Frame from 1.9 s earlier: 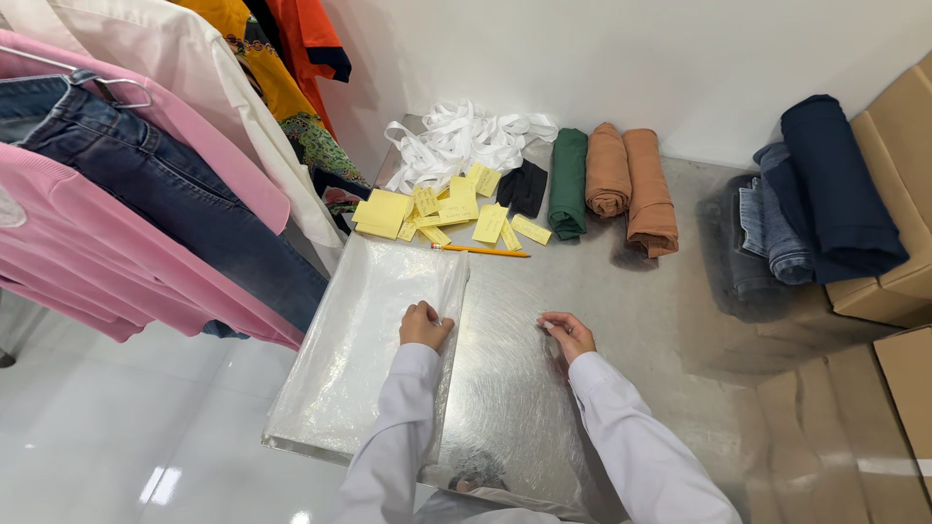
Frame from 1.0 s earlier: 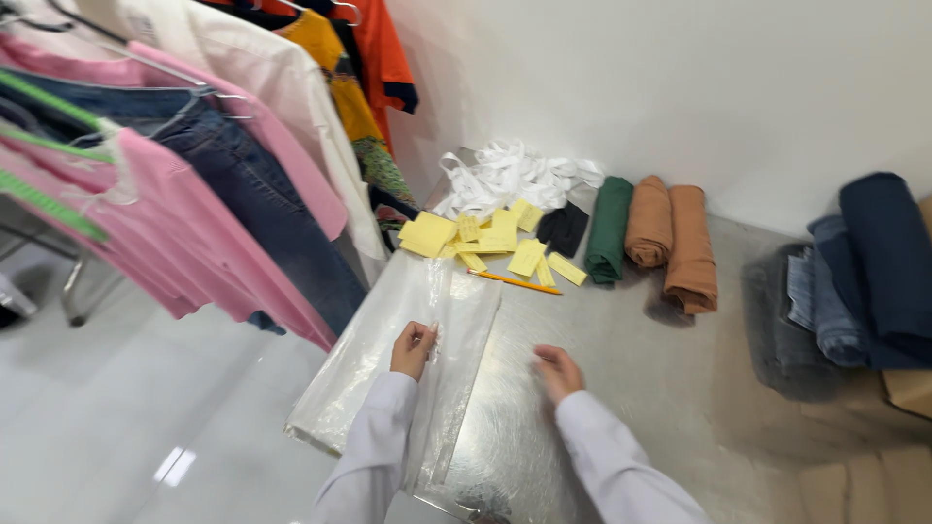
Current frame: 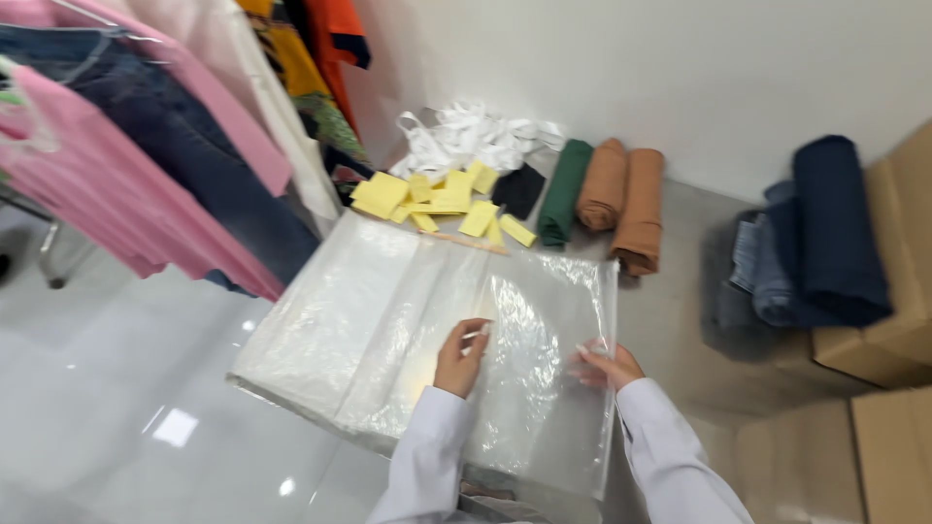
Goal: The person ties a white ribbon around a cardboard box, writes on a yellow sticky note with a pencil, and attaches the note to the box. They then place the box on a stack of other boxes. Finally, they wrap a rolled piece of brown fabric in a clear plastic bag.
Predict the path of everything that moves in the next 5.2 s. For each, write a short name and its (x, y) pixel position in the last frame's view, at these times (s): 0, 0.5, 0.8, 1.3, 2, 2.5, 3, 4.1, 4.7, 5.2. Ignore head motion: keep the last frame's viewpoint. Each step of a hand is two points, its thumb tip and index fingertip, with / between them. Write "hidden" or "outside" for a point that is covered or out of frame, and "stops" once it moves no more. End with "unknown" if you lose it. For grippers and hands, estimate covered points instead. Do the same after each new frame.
clear plastic bag: (502, 364) (537, 380) (533, 381) (505, 386) (457, 371) (467, 364) (463, 375) (447, 391) (446, 402) (446, 393)
left hand: (486, 332)/(486, 319) (429, 350)/(403, 320) (405, 347)/(382, 338) (366, 328)/(365, 318) (535, 328)/(521, 320) (548, 306)/(539, 285) (557, 295)/(551, 293) (457, 262)/(453, 265) (410, 269)/(397, 264) (529, 336)/(514, 350)
right hand: (580, 351)/(584, 343) (626, 373)/(626, 375) (625, 371)/(627, 368) (605, 365)/(614, 356) (566, 336)/(568, 330) (562, 295)/(563, 283) (551, 305)/(549, 294) (548, 353)/(568, 372) (592, 434)/(596, 445) (569, 445)/(576, 442)

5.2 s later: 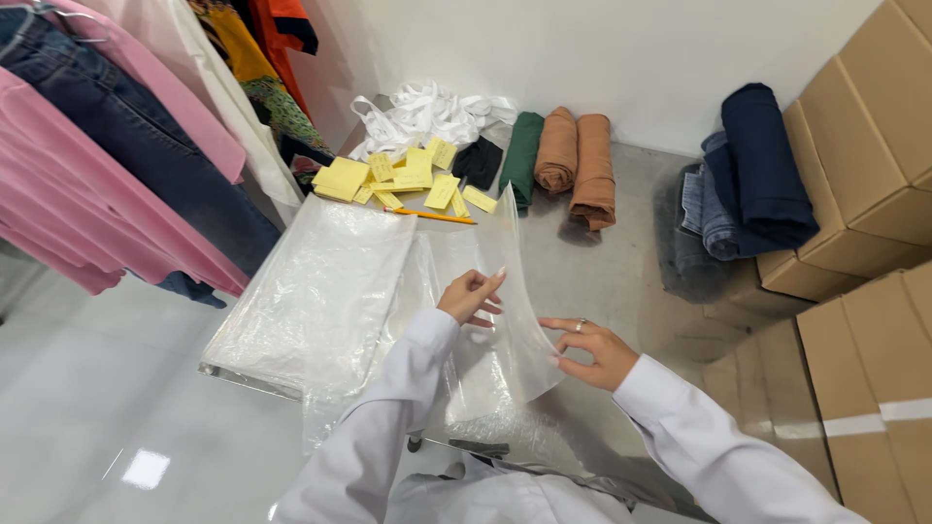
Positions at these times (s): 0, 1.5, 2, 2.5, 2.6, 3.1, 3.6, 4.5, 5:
clear plastic bag: (437, 332) (452, 339) (438, 313) (428, 297) (429, 297) (423, 313) (429, 328) stops
rolled brown fabric: (593, 172) (593, 172) (593, 172) (584, 168) (585, 169) (590, 241) (589, 258) (623, 302) (640, 327)
left hand: (507, 270)/(495, 290) (529, 303)/(527, 308) (476, 263)/(473, 270) (495, 278)/(491, 279) (496, 277)/(490, 278) (506, 278)/(501, 266) (539, 313)/(529, 307) (537, 305)/(532, 309) (532, 303)/(530, 307)
right hand: (553, 359)/(559, 357) (532, 295)/(531, 289) (569, 257)/(572, 254) (583, 184)/(589, 204) (584, 191)/(595, 207) (591, 275)/(601, 288) (588, 245)/(611, 256) (618, 311)/(626, 279) (659, 318)/(620, 309)

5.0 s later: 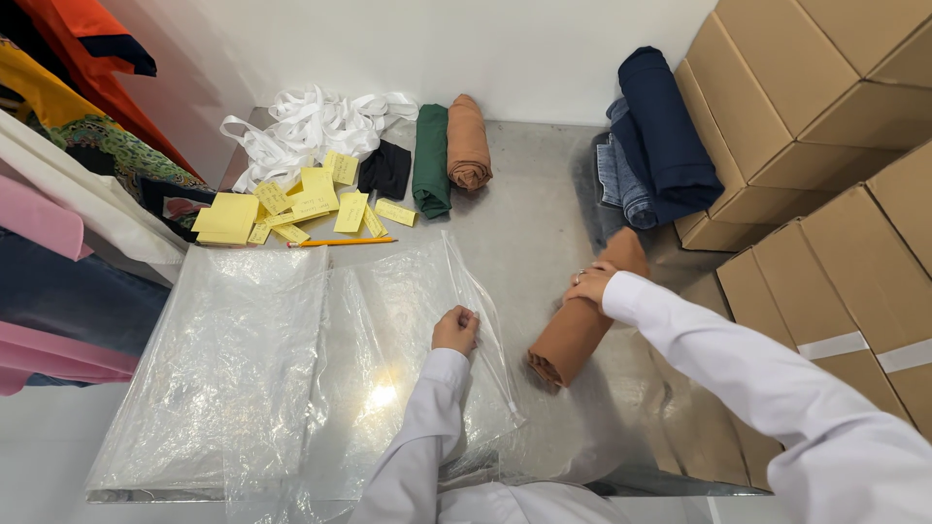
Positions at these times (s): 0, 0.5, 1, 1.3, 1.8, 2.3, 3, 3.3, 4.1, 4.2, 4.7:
clear plastic bag: (376, 367) (373, 373) (367, 384) (366, 382) (373, 386) (377, 385) (384, 386) (394, 380) (473, 282) (503, 276) (542, 301)
rolled brown fabric: (587, 310) (564, 310) (549, 313) (547, 315) (555, 305) (517, 338) (569, 349) (523, 332) (522, 271) (531, 272) (541, 273)
left hand: (476, 317)/(475, 321) (478, 322)/(473, 326) (478, 329)/(473, 329) (479, 330)/(473, 330) (514, 342)/(472, 325) (488, 332)/(477, 328) (487, 324)/(484, 316) (522, 320)/(520, 313) (608, 350)/(615, 334) (617, 354)/(621, 335) (565, 329)/(563, 316)
right hand: (604, 304)/(566, 301) (590, 292)/(592, 258) (524, 303)/(563, 307) (517, 308)/(561, 307) (552, 278)/(543, 283) (505, 342)/(511, 331) (533, 362)/(524, 328) (507, 328)/(495, 316) (523, 261)/(521, 270) (528, 257)/(524, 270) (547, 248)/(526, 277)

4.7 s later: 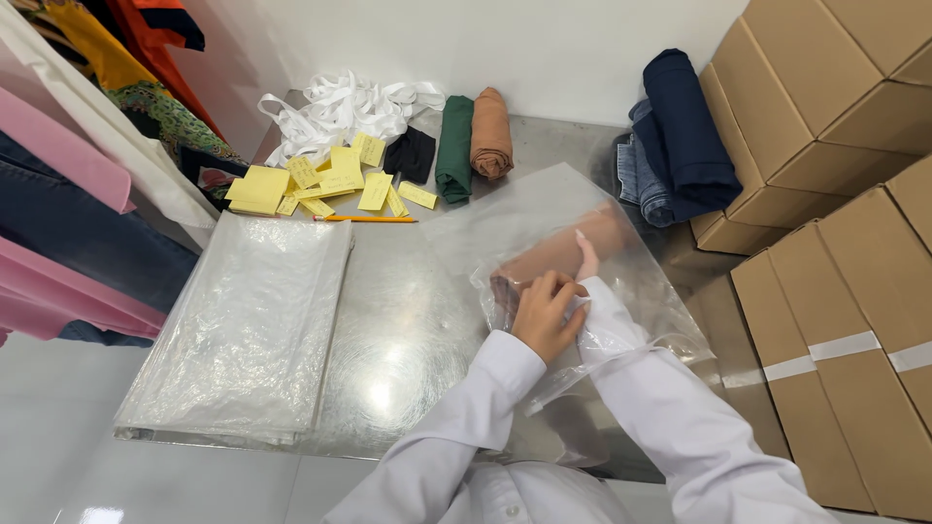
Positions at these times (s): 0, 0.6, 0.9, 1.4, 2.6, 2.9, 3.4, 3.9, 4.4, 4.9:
clear plastic bag: (561, 284) (576, 304) (566, 298) (564, 289) (558, 285) (555, 288) (551, 295) (557, 301) (558, 298) (565, 294)
rolled brown fabric: (561, 259) (581, 304) (562, 293) (539, 251) (517, 202) stops
left hand: (582, 310)/(581, 297) (544, 316)/(484, 293) (534, 337)/(483, 297) (528, 327)/(502, 277) (514, 306)/(509, 307) (503, 319)/(498, 292) (498, 341)/(489, 343) (488, 338)/(486, 345) (509, 388)/(506, 393) (532, 396)/(525, 428)
right hand: (568, 232)/(545, 263) (595, 257)/(599, 302) (561, 252)/(563, 278) (540, 220)/(549, 246) (510, 188)/(525, 207) (516, 219)/(522, 233) (675, 378)/(661, 372) (697, 369)/(703, 366) (629, 399)/(612, 393) (526, 411)/(526, 431)

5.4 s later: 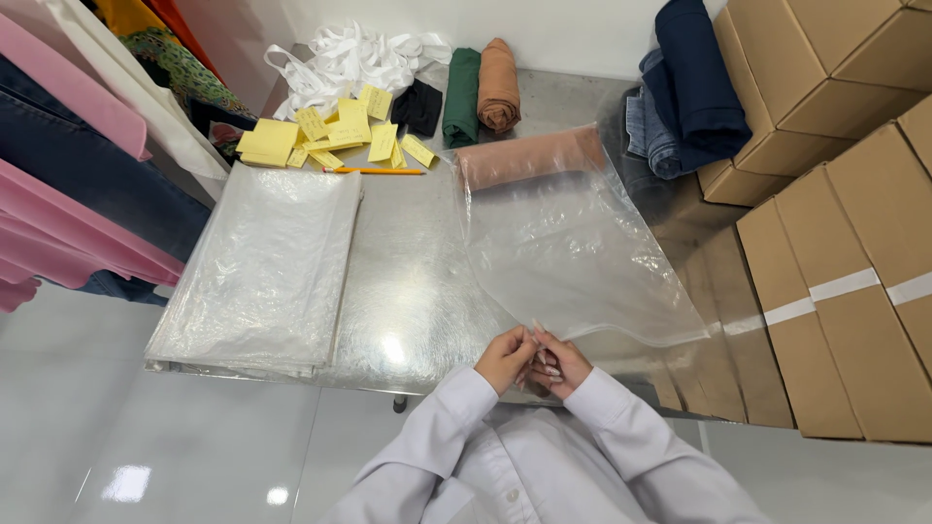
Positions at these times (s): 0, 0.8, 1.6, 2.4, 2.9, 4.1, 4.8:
clear plastic bag: (565, 237) (563, 231) (557, 259) (526, 288) (533, 277) (552, 176) (522, 265)
rolled brown fabric: (532, 157) (532, 157) (532, 157) (525, 194) (527, 188) (549, 161) (523, 230)
left hand: (538, 340)/(533, 355) (488, 306)/(474, 323) (481, 287)/(480, 288) (445, 270)/(441, 278) (451, 234)/(448, 244) (450, 160)/(443, 166) (440, 253)/(433, 263)
right hand: (533, 327)/(541, 356) (707, 304)/(719, 325) (654, 277)/(651, 274) (617, 272)/(613, 275) (622, 250)/(627, 247) (675, 182)/(676, 187) (604, 274)/(609, 277)

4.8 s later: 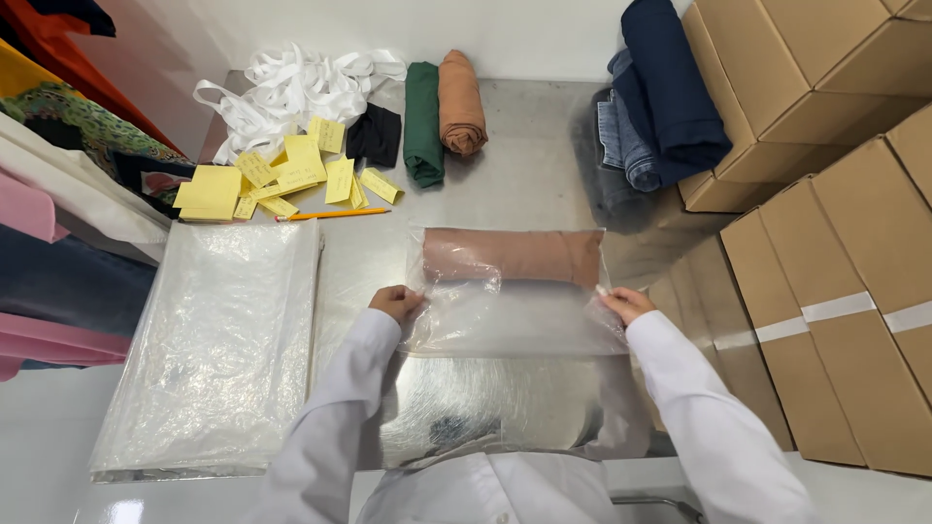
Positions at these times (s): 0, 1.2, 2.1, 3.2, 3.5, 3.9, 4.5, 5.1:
clear plastic bag: (513, 291) (510, 276) (506, 276) (508, 276) (509, 275) (505, 275) (502, 265) (314, 312)
rolled brown fabric: (511, 256) (510, 246) (507, 249) (507, 249) (507, 247) (503, 243) (500, 234) (291, 287)
left hand: (430, 293)/(424, 303) (507, 275)/(479, 239) (516, 316)/(521, 283) (414, 284)/(397, 262) (462, 242)/(415, 227) (456, 235)/(412, 224) (459, 216)/(414, 225) (211, 332)/(182, 340)
right hand: (595, 293)/(600, 294) (505, 271)/(552, 232) (503, 309)/(484, 284) (604, 280)/(613, 253) (550, 243)/(572, 213) (550, 225)/(572, 207) (551, 222)/(570, 234) (345, 253)/(358, 233)

